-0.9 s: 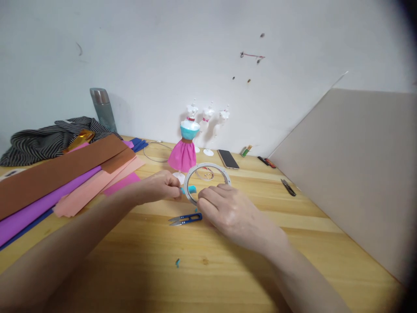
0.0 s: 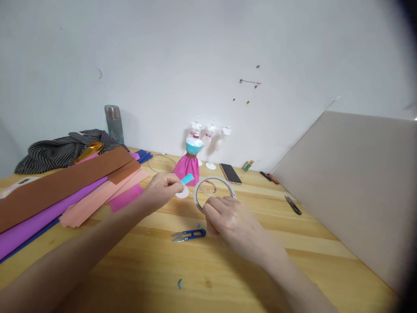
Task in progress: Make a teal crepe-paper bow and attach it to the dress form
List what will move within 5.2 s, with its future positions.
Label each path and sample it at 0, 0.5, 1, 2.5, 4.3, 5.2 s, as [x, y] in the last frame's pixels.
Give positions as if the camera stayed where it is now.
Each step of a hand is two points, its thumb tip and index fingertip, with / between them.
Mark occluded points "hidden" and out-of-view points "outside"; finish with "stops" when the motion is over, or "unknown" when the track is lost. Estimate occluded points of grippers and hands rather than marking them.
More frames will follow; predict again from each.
teal pleated crepe-paper bow: [183, 182] [187, 183] [189, 186] [192, 182] [197, 206] [203, 230]
white tape roll: [214, 197] [217, 195] [215, 195] [198, 204] [189, 221] [189, 221]
left hand: [182, 185]/[177, 196] [182, 183]/[178, 197] [189, 188]/[190, 198] [191, 186]/[190, 198] [190, 211]/[187, 221] [190, 221]/[183, 235]
right hand: [219, 213]/[213, 225] [221, 212]/[212, 219] [214, 211]/[208, 215] [190, 208]/[189, 199] [194, 205]/[198, 209] [205, 218]/[200, 219]

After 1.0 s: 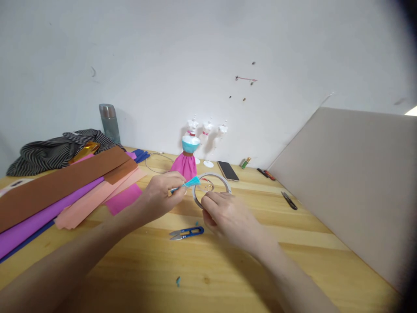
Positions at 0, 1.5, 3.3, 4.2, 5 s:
teal pleated crepe-paper bow: [186, 184] [188, 180] [194, 204] [200, 227] [190, 191]
white tape roll: [212, 193] [195, 202] [186, 219] [186, 219] [186, 223]
left hand: [186, 186]/[187, 196] [187, 184]/[187, 196] [187, 209]/[184, 219] [187, 219]/[180, 233] [179, 191]/[175, 199]
right hand: [211, 208]/[205, 213] [187, 206]/[186, 197] [191, 203]/[195, 207] [202, 216]/[197, 217] [193, 209]/[194, 211]

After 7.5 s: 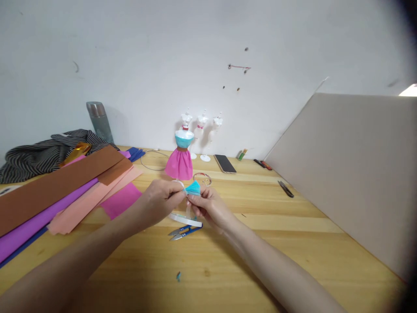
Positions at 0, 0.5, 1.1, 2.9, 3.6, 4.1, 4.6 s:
teal pleated crepe-paper bow: [189, 190] [191, 193] [195, 204] [198, 218] [196, 200] [195, 195] [193, 188]
left hand: [181, 192]/[173, 206] [188, 201]/[180, 214] [188, 206]/[186, 220] unknown
right hand: [186, 195]/[190, 202] [188, 198]/[192, 203] [189, 203]/[189, 201] [194, 207]/[199, 214] [192, 203]/[199, 202] [189, 201]/[196, 203] [188, 196]/[196, 205]

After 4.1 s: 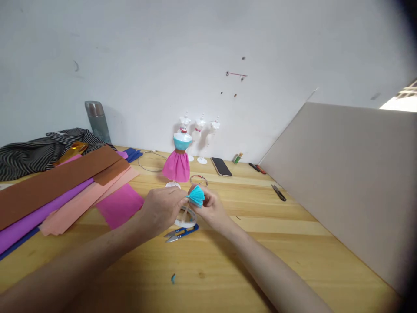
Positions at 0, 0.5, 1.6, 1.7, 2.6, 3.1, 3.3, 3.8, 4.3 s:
left hand: [185, 197]/[184, 203] [182, 194]/[175, 207] [182, 194]/[177, 209] [181, 194]/[176, 208] [181, 196]/[177, 206] [181, 197]/[179, 202] [180, 197]/[178, 203] [178, 198]/[178, 203] [176, 199]/[180, 209]
right hand: [186, 203]/[193, 204] [185, 197]/[193, 206] [191, 199]/[190, 202] [189, 200]/[189, 202] [189, 188]/[190, 202] [186, 189]/[188, 203] [186, 190]/[187, 203] [188, 190]/[189, 200] [189, 192]/[190, 201]

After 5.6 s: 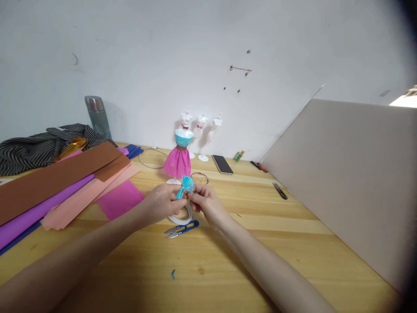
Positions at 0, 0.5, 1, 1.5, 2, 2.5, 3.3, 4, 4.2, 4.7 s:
white tape roll: [180, 212] [179, 216] [180, 215] [179, 218] [175, 222] [174, 223] [173, 219] stops
left hand: [185, 202]/[187, 202] [188, 205]/[189, 202] [183, 206]/[183, 207] [176, 208]/[181, 208] [173, 208]/[179, 208] [182, 205]/[183, 208] [179, 199]/[174, 208] [174, 197]/[171, 206] [173, 195]/[173, 205] [178, 198]/[174, 207]
right hand: [186, 194]/[189, 198] [182, 194]/[187, 196] [185, 191]/[190, 201] [185, 192]/[188, 200] [186, 192]/[188, 200] [186, 189]/[189, 201] [185, 198]/[186, 198] [181, 201]/[179, 200] [180, 207]/[174, 205] [184, 208]/[185, 171]

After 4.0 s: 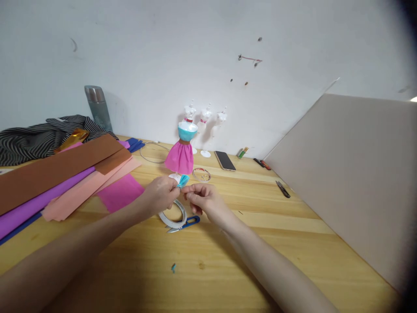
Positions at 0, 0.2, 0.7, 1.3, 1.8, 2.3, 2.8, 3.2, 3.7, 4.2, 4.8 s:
teal pleated crepe-paper bow: [182, 183] [181, 182] [184, 185] [190, 198] [190, 200] [189, 193] [192, 184] [195, 180] [198, 175] [199, 177] [219, 173]
white tape roll: [173, 213] [173, 214] [174, 214] [176, 217] [174, 218] [174, 217] [180, 211] [185, 211] [191, 212] [195, 215] [201, 216]
left hand: [175, 192]/[173, 201] [175, 190]/[174, 200] [180, 193]/[175, 202] [182, 203]/[176, 212] [182, 206]/[183, 212] [185, 202]/[191, 196] [186, 193]/[188, 177] [190, 195]/[186, 168] [189, 196]/[195, 173] [194, 204]/[201, 189] [204, 201]/[194, 199]
right hand: [183, 196]/[181, 195] [182, 202]/[175, 201] [186, 204]/[188, 166] [194, 199]/[182, 197] [194, 201]/[180, 198] [193, 193]/[184, 187] [196, 185]/[190, 182] [197, 180]/[196, 178] [201, 178]/[198, 175] [202, 179]/[200, 176] [225, 177]/[225, 176]

